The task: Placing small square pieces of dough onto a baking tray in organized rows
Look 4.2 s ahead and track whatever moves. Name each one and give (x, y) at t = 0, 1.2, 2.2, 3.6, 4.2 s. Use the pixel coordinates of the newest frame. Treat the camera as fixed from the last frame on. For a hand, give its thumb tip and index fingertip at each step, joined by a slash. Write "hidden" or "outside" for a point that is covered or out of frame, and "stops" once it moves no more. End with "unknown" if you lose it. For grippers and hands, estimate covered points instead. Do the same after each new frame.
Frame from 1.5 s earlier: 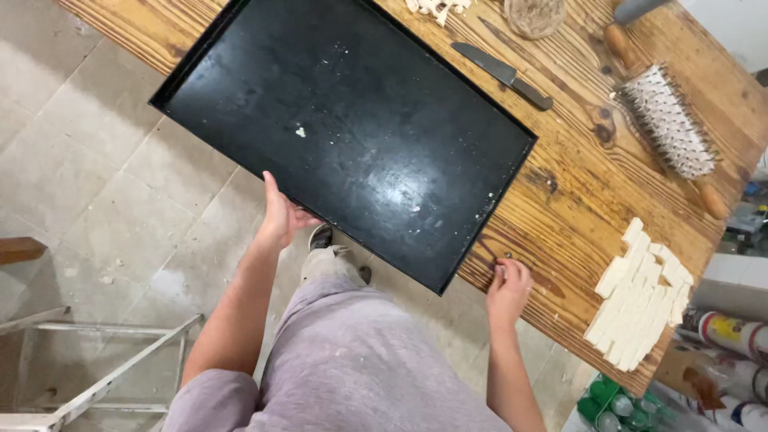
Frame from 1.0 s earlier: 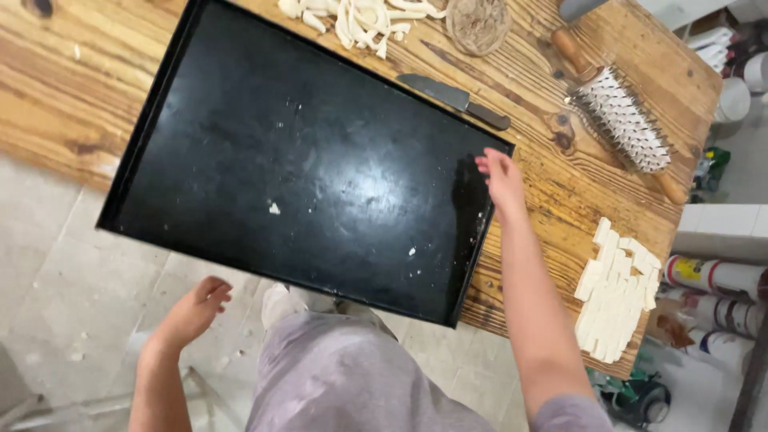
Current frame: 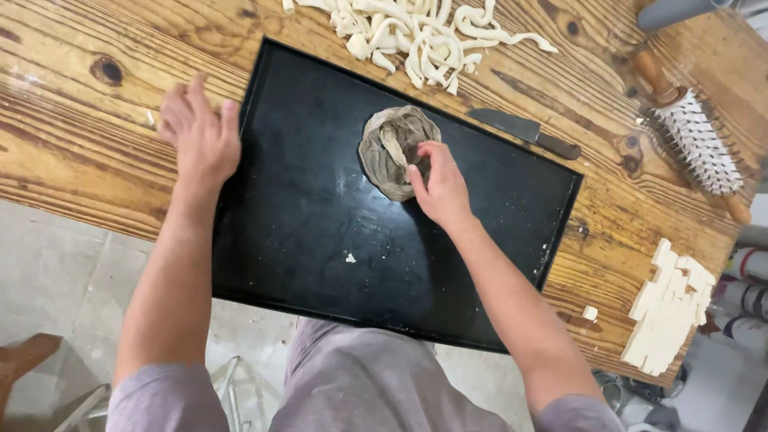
black baking tray: (390, 202) (393, 193) (385, 206) (366, 204) (353, 177)
beige wiping cloth: (398, 151) (386, 291) (275, 125) (520, 252) (560, 76)
left hand: (228, 99)/(208, 75) (238, 107)/(221, 81) (229, 108)/(244, 95) (231, 111)/(240, 95) (248, 102)/(257, 104)
right hand: (413, 167)/(420, 155) (389, 313)/(374, 298) (285, 159)/(261, 122) (549, 280)/(551, 255) (588, 310)/(615, 308)

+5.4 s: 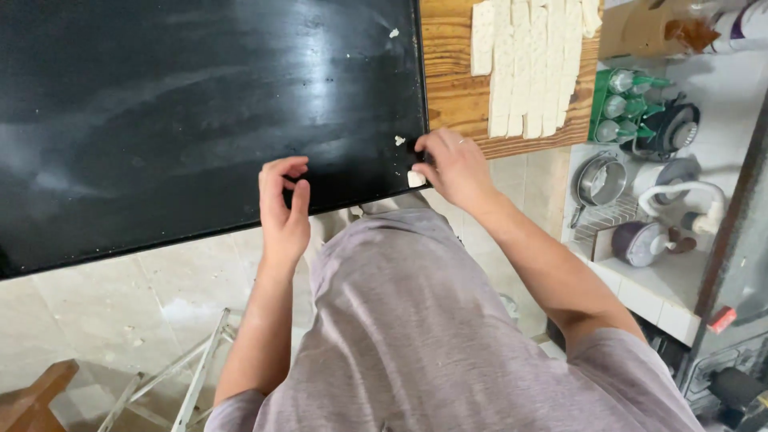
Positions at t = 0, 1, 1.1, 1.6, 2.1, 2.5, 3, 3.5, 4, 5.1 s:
square dough piece: hidden (414, 162) (393, 187) (417, 159) stops
square dough piece: hidden (437, 110) (425, 140) (412, 136) stops
square dough piece: hidden hidden hidden hidden hidden hidden (391, 87) (408, 83) stops
square dough piece: hidden hidden hidden hidden hidden outside (422, 35) (404, 62) (405, 51) (405, 51)
left hand: (302, 180)/(304, 158) (424, 174)/(413, 148) (403, 196)/(388, 176) (425, 181)/(405, 175) (407, 153)/(394, 140) (399, 142)/(401, 137) (406, 89)/(395, 77) (418, 96)/(397, 86) (434, 83)/(433, 77) (417, 85)/(403, 72)
right hand: (415, 169)/(418, 149) (444, 115)/(435, 100) (431, 142)/(422, 126) (415, 140)/(415, 132) (408, 104)/(410, 84) outside (426, 36)/(419, 24) (411, 56)/(407, 51) outside (403, 20)/outside

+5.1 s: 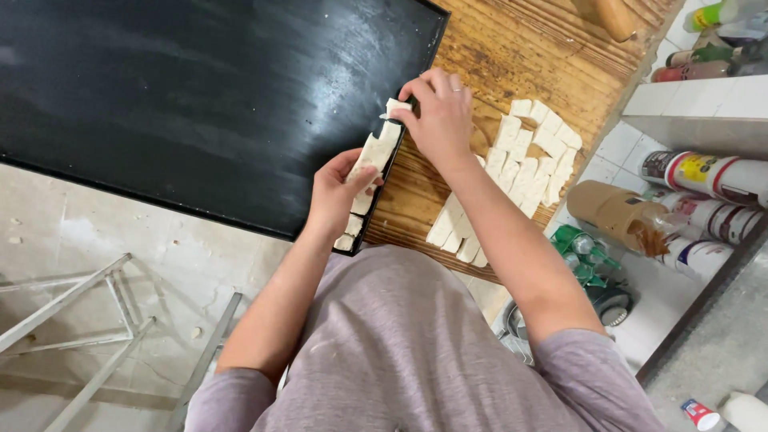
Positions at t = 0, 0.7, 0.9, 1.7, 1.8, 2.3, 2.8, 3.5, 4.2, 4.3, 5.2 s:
scored dough strip: hidden hidden hidden (455, 196) (455, 196) (455, 196) (481, 213) (322, 214) (269, 243) (270, 242) (289, 238)
square dough piece: hidden hidden hidden hidden hidden hidden hidden (358, 212) (319, 235) stops
left hand: (374, 169)/(370, 151) (382, 137)/(386, 127) (378, 133)/(380, 112) (394, 82)/(384, 59) (396, 88)/(387, 73) (444, 225)/(441, 180) (457, 245)/(459, 202) (339, 230)/(327, 196) (267, 234)/(282, 218) (270, 238)/(281, 223) (301, 239)/(303, 221)
right hand: (392, 112)/(405, 99) (402, 86)/(399, 80) (401, 71)/(408, 53) (436, 12)/(434, 6) (418, 12)/(421, 2) (469, 185)/(482, 152) (487, 212)/(501, 186) (351, 224)/(354, 209) (308, 229)/(315, 217) (317, 219)/(318, 213) (320, 191)/(319, 183)

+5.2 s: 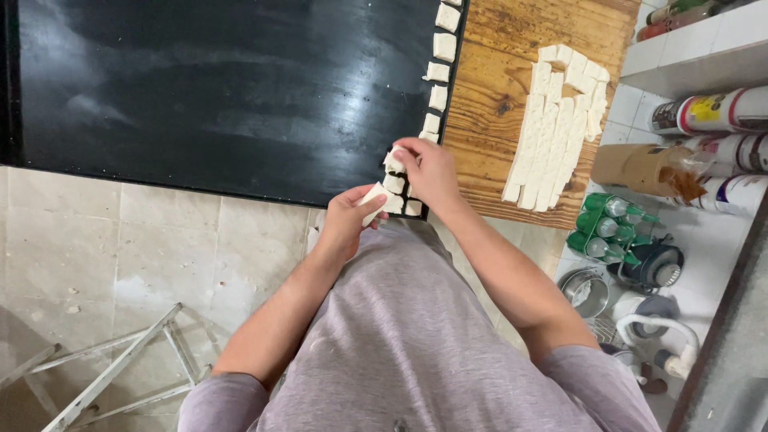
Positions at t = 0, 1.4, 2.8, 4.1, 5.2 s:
square dough piece: hidden (388, 119) (409, 115) stops
square dough piece: hidden hidden (535, 79) (422, 62) (422, 62)
square dough piece: hidden hidden hidden (556, 50) outside
square dough piece: hidden hidden hidden (563, 61) outside
left hand: (386, 199)/(380, 188) (388, 145)/(384, 130) (553, 83)/(555, 65) (551, 63)/(547, 42) outside
right hand: (395, 151)/(393, 144) (390, 121)/(392, 110) (554, 74)/(560, 51) (568, 61)/(574, 55) outside

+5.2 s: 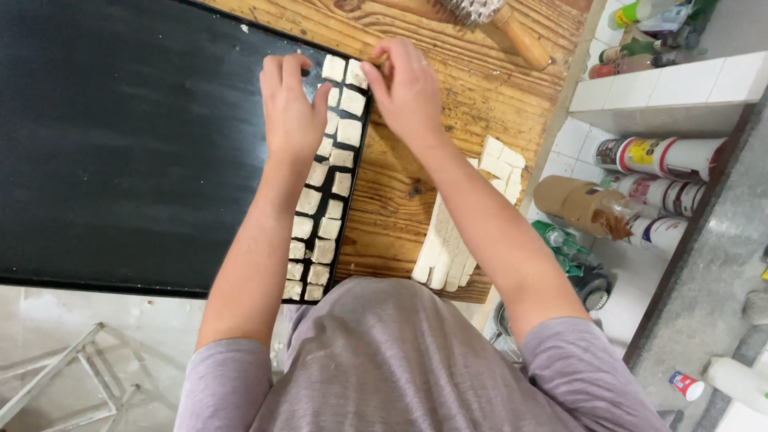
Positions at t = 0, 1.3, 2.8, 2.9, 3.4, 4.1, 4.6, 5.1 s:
scored dough strip: (430, 246) (479, 231) (205, 332) (208, 326) (209, 313) (220, 291) hidden hidden
square dough piece: hidden hidden hidden hidden hidden hidden (264, 220) (289, 167)
left hand: (325, 87)/(310, 71) (478, 230)/(486, 213) (213, 323)/(223, 304) (217, 319)/(224, 296) (221, 311)/(227, 282) (233, 282)/(234, 260) (245, 241)/(232, 234) (267, 234)/(270, 227)
right hand: (364, 67)/(374, 58) (521, 216)/(508, 206) (248, 284)/(256, 271) (243, 280)/(250, 266) (255, 254)/(261, 246) (228, 276)/(231, 265) (243, 207)/(242, 208) (316, 172)/(315, 159)

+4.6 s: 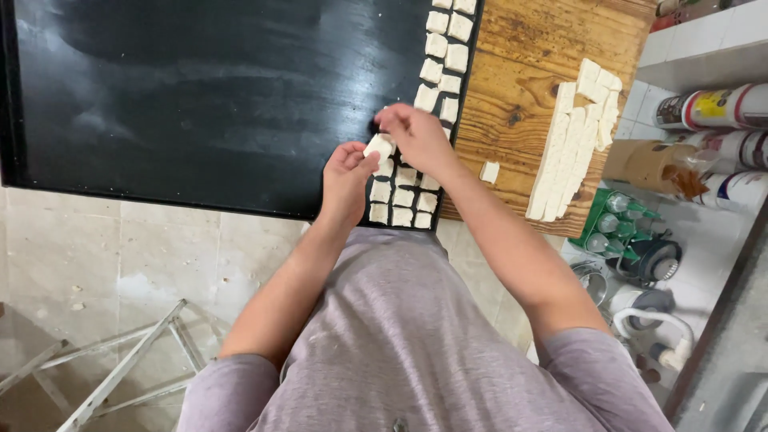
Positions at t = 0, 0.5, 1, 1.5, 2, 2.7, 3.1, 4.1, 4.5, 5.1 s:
square dough piece: (379, 148) (405, 91) (405, 91) (405, 91) (405, 91) (405, 91) (405, 91) hidden hidden hidden
square dough piece: hidden hidden hidden (419, 78) (408, 64) (408, 61) (408, 61) (408, 61) hidden hidden
square dough piece: hidden hidden (574, 100) (482, 58) (413, 42) stops
scored dough strip: (548, 170) (548, 170) (548, 170) (548, 170) (548, 170) (567, 163) (595, 155) (409, 106) (388, 101) (385, 152)
square dough piece: hidden hidden hidden hidden hidden hidden hidden (447, 12) (423, 7) (423, 7)
square dough piece: hidden hidden hidden hidden hidden hidden hidden hidden (407, 64) outside
left hand: (376, 155)/(364, 150) (401, 143)/(402, 137) (565, 132)/(558, 108) (431, 81)/(421, 70) (400, 66)/(402, 64) (561, 194)/(552, 153) (563, 198)/(570, 153) (428, 97)/(408, 80) (384, 77)/(388, 65) (393, 139)/(386, 120)
right hand: (384, 114)/(376, 122) (450, 76)/(448, 63) (577, 102)/(596, 89) (491, 57)/(490, 44) (416, 41)/(429, 11) (566, 148)/(577, 128) (600, 153)/(615, 126) (439, 18)/(435, 4) (404, 64)/(401, 62) (394, 63)/(391, 59)

